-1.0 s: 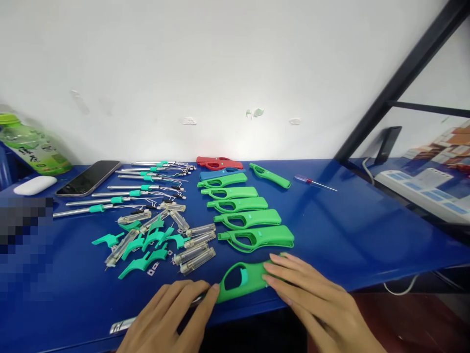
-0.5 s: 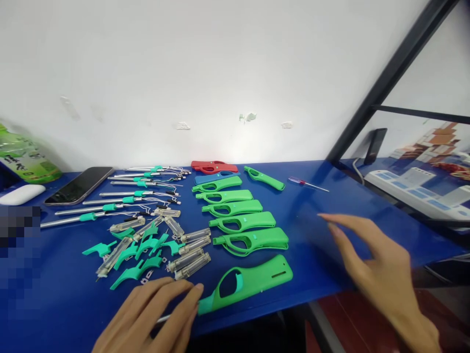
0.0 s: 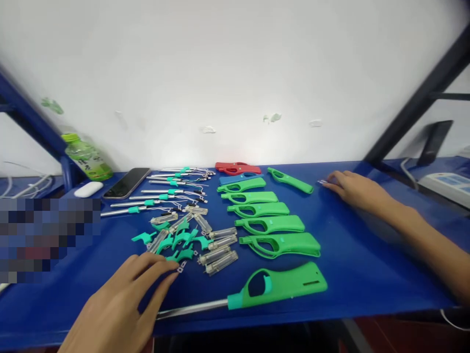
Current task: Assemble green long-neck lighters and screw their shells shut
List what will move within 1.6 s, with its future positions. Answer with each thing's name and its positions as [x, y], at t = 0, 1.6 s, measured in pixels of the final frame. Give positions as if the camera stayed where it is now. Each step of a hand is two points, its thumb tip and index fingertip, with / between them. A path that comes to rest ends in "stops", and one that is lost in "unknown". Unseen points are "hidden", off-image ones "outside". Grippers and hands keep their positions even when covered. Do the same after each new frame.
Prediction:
left hand: [173, 279]/[174, 267] [201, 216]/[194, 210]

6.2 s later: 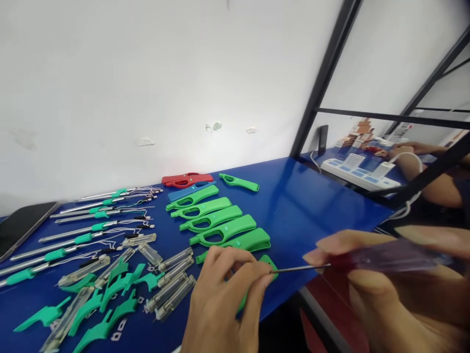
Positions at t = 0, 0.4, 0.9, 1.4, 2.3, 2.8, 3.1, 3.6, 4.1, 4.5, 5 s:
assembled green long-neck lighter: [239, 299] [210, 315] [210, 311] [208, 313] [209, 313] [234, 301] stops
small screwdriver with red and clear handle: hidden [311, 240] [289, 238] [284, 238] [284, 242] [290, 243] [290, 248] [288, 243] stops
left hand: [257, 271]/[273, 274] [266, 262]/[278, 266] [263, 261]/[273, 260] [260, 281]/[266, 259] [258, 288]/[265, 262] stops

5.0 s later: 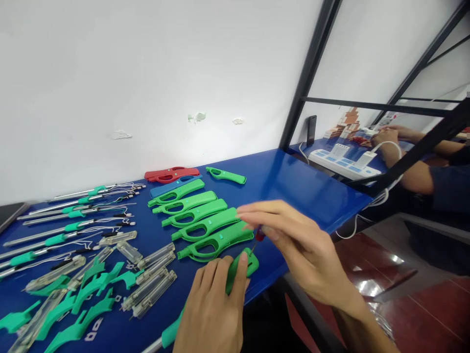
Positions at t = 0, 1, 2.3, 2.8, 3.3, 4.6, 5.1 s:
assembled green long-neck lighter: [215, 294] [215, 295] hidden [219, 341] [291, 165] [268, 176] [268, 176]
small screwdriver with red and clear handle: [259, 235] [258, 241] [275, 203] [270, 209] stops
green lighter shell lower half: [226, 176] [226, 176] [226, 176] [226, 176] [226, 176] [226, 176] [224, 292]
green lighter shell cover half: [227, 174] [227, 174] [227, 174] [227, 174] [227, 174] [225, 173] [221, 287]
left hand: [236, 282]/[246, 254] [224, 292]/[244, 256] unknown
right hand: [262, 226]/[239, 215] [247, 232]/[243, 226] [271, 202]/[279, 203] [257, 344]/[251, 318] [313, 174]/[313, 183] [227, 179]/[227, 171] [244, 297]/[220, 270]

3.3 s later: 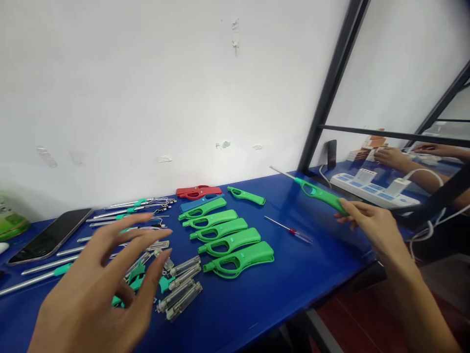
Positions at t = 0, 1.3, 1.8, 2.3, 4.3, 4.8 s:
assembled green long-neck lighter: [311, 190] [290, 201] stops
green lighter shell lower half: [247, 197] [247, 196] [249, 305] stops
green lighter shell cover half: [248, 194] [247, 193] [248, 296] [268, 208] [259, 208] [259, 208]
metal neck tube with teal collar and wires: [62, 270] [62, 270] [62, 270] [62, 270] [191, 338] [190, 337]
left hand: [159, 251]/[167, 233] [180, 255]/[185, 252] unknown
right hand: [336, 199]/[338, 209] [248, 198]/[248, 190] [268, 315]/[244, 285] [273, 213]/[272, 202] [265, 309]/[254, 283] [266, 311]/[256, 290]

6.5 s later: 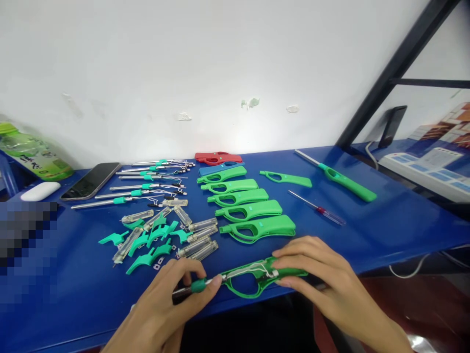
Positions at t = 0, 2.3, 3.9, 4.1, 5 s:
metal neck tube with teal collar and wires: [199, 285] [201, 284] hidden [208, 287] [209, 285]
teal plastic trigger: [142, 260] [142, 260] hidden [258, 278] [261, 279]
right hand: [280, 277]/[272, 268] [278, 273]/[274, 273] [279, 268]/[277, 268] [279, 267]/[277, 269] [277, 270]/[278, 272]

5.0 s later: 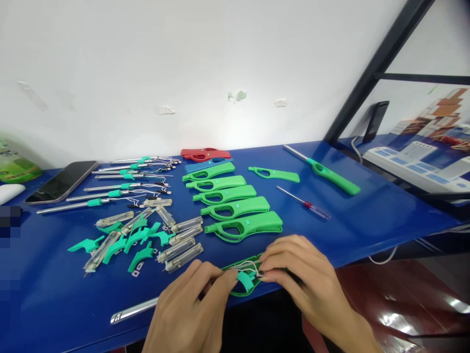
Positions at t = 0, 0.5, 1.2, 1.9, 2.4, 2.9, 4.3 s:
metal neck tube with teal collar and wires: [191, 290] [192, 286] [194, 279] [196, 277] [195, 279] [186, 278] [184, 283]
teal plastic trigger: [246, 279] [247, 279] [247, 272] stops
left hand: [218, 283]/[236, 275] [219, 279]/[238, 276] [215, 280]/[236, 267] [208, 271]/[236, 262] [230, 282]/[243, 264] [201, 286]/[217, 266] [129, 262]/[140, 253]
right hand: [262, 270]/[263, 271] [265, 271]/[261, 275] [265, 270]/[261, 269] [264, 269]/[262, 268] [264, 275]/[260, 271] [266, 273]/[263, 269] [293, 255]/[294, 249]

